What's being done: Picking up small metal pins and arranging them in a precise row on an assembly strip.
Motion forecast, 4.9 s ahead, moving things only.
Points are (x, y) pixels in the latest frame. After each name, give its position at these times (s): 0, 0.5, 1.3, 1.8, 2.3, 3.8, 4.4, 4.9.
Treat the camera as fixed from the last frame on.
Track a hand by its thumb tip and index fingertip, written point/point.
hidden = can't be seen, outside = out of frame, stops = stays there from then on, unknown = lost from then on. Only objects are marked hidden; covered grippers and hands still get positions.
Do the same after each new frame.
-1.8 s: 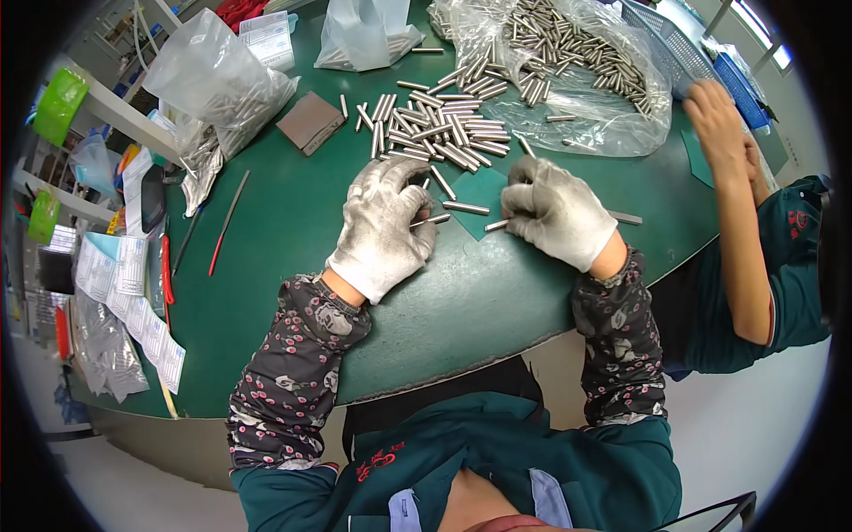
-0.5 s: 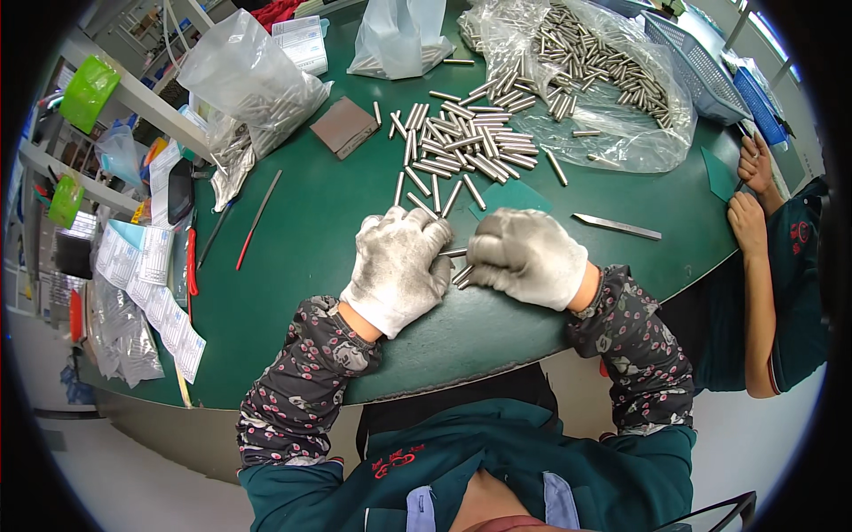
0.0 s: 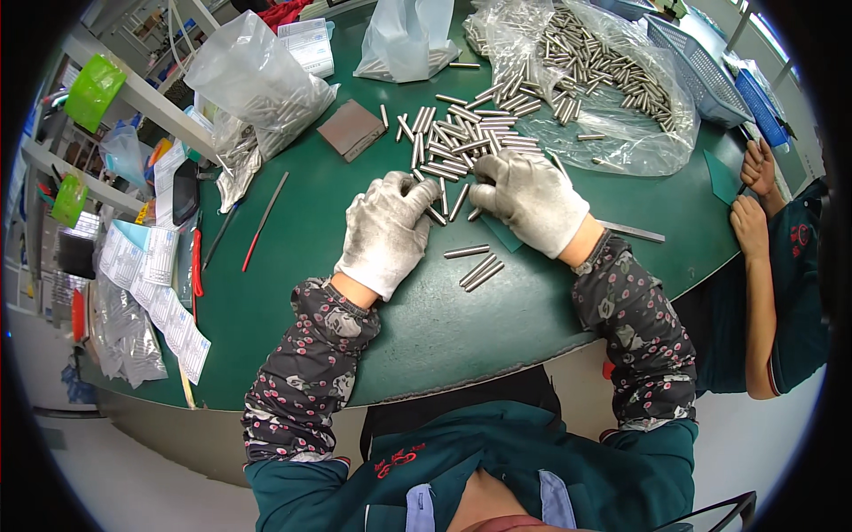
row of metal pins: (481, 271) (481, 271) (481, 271) (461, 264) (459, 259) (459, 259) (459, 259) (455, 253)
left hand: (418, 217)/(433, 191) (427, 229)/(435, 206) (430, 211)/(439, 198) (434, 210)/(438, 194) (384, 192)/(390, 164) (408, 219)/(418, 204) (408, 205)/(408, 190) (411, 182)/(437, 172)
right hand: (489, 205)/(482, 196) (477, 222)/(480, 206) (476, 220)/(470, 202) (468, 284)/(474, 242) (471, 216)/(464, 203) (470, 198)/(466, 194) (461, 219)/(453, 217) (498, 219)/(484, 188)

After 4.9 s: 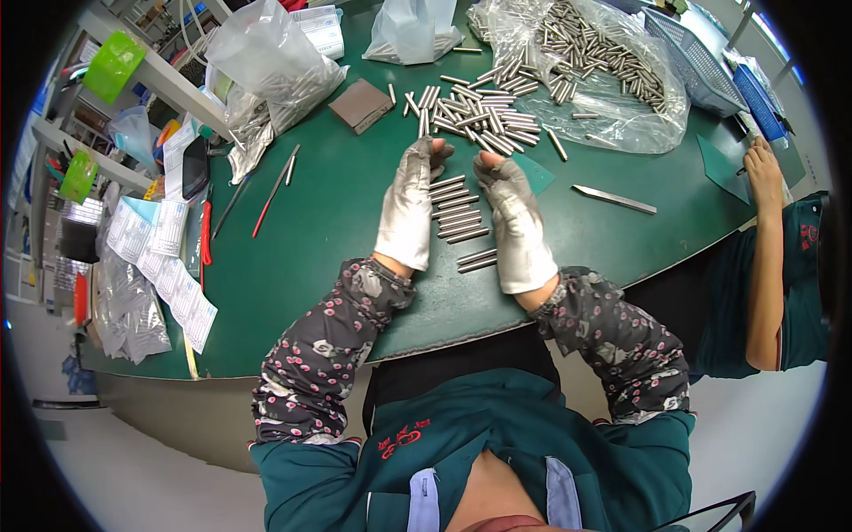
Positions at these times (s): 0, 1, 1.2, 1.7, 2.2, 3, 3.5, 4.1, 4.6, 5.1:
row of metal pins: (458, 215) (450, 240) (449, 242) (449, 242) (451, 243) (456, 232) stops
left hand: (417, 151)/(441, 145) (356, 154)/(348, 136) (296, 170)/(291, 160) (423, 163)/(434, 151) (412, 157)/(414, 140) (421, 178)/(427, 151) (429, 181)/(433, 166) (442, 150)/(456, 139) (423, 164)/(431, 143) (394, 130)/(410, 127)
right hand: (498, 184)/(484, 158) (462, 223)/(448, 200) (464, 232)/(449, 209) (463, 235)/(450, 215) (464, 234)/(449, 217) (477, 155)/(475, 151) (460, 144)/(455, 140) (488, 134)/(478, 130) (472, 145)/(466, 134) (471, 153)/(456, 147)

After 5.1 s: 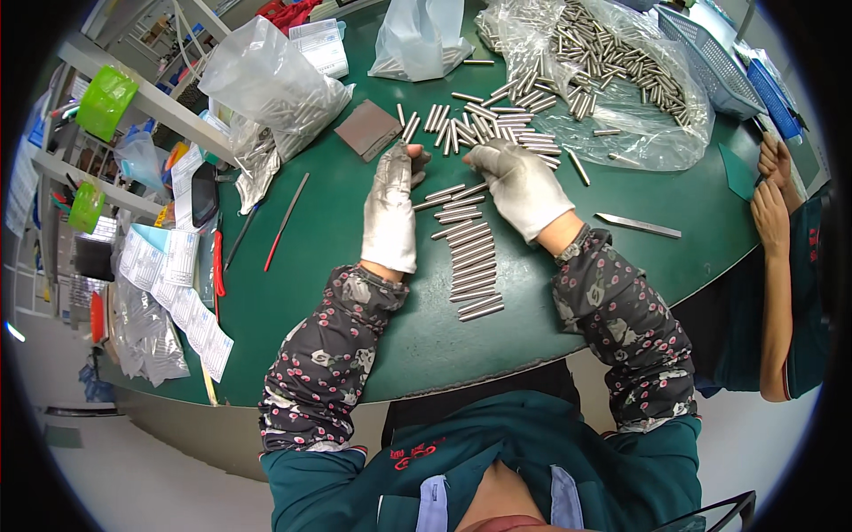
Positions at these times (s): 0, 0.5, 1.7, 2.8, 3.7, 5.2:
left hand: (404, 158)/(422, 152) (435, 198)/(442, 181) (382, 222)/(404, 199) (483, 295)/(464, 207) (436, 214)/(432, 178) (434, 184)/(432, 169)
right hand: (487, 177)/(471, 171) (500, 180)/(495, 176) (519, 204)/(498, 175) (596, 236)/(585, 208) (478, 191)/(483, 180) (471, 182)/(472, 174)

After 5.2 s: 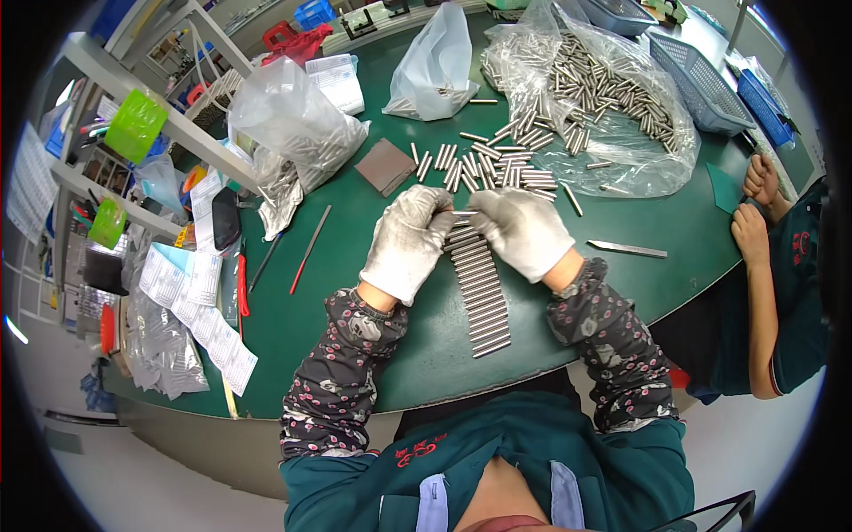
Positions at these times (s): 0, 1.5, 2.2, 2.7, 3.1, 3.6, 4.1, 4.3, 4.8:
left hand: (448, 219)/(446, 206) (432, 219)/(448, 199) (431, 198)/(434, 181) (420, 194)/(439, 184) (419, 170)/(414, 157) (442, 190)/(436, 175) (428, 215)/(433, 194) (433, 218)/(440, 197) (446, 206)/(447, 188)
right hand: (480, 218)/(481, 210) (486, 210)/(485, 208) (474, 218)/(461, 215) (483, 201)/(466, 186) (486, 181)/(482, 170) (483, 179)/(487, 176) (488, 190)/(493, 187) (476, 188)/(483, 185) (483, 197)/(482, 195)

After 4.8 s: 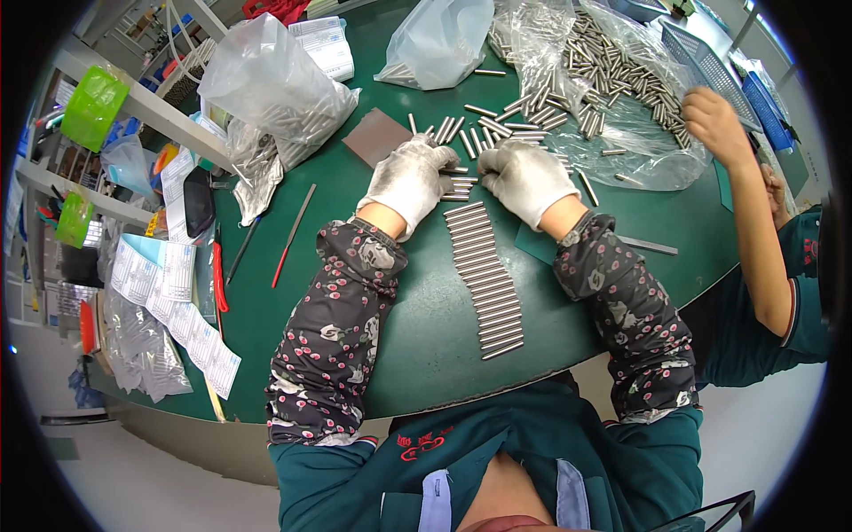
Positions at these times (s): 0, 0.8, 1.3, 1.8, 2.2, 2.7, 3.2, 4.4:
left hand: (448, 184)/(449, 165) (448, 192)/(453, 172) (445, 182)/(444, 177) (444, 168)/(434, 164) (452, 154)/(448, 152) (435, 210)/(430, 160) (408, 159)/(419, 151) (451, 315)/(455, 262)
right hand: (491, 176)/(489, 174) (483, 171)/(476, 168) (481, 173)/(474, 171) (479, 172)/(472, 170) (448, 173)/(447, 163) (470, 174)/(472, 165) (476, 147)/(460, 148) (529, 283)/(500, 239)

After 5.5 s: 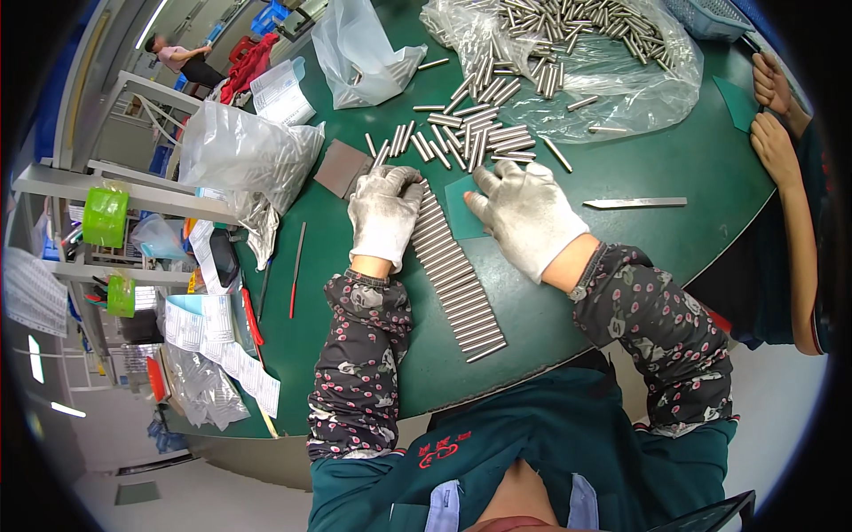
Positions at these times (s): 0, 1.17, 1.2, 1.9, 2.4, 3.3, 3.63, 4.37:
flat metal blade tool: (635, 202) (608, 199) (610, 198) (465, 108) (460, 175) (438, 160) (439, 161) hidden
green square sheet: (467, 207) (443, 183) stops
right hand: (498, 224)/(483, 200) (627, 197)/(630, 184) (628, 200)/(632, 188) (486, 137)/(471, 101) (466, 148)/(463, 146) (479, 91)/(494, 128) (486, 92)/(495, 127) unknown

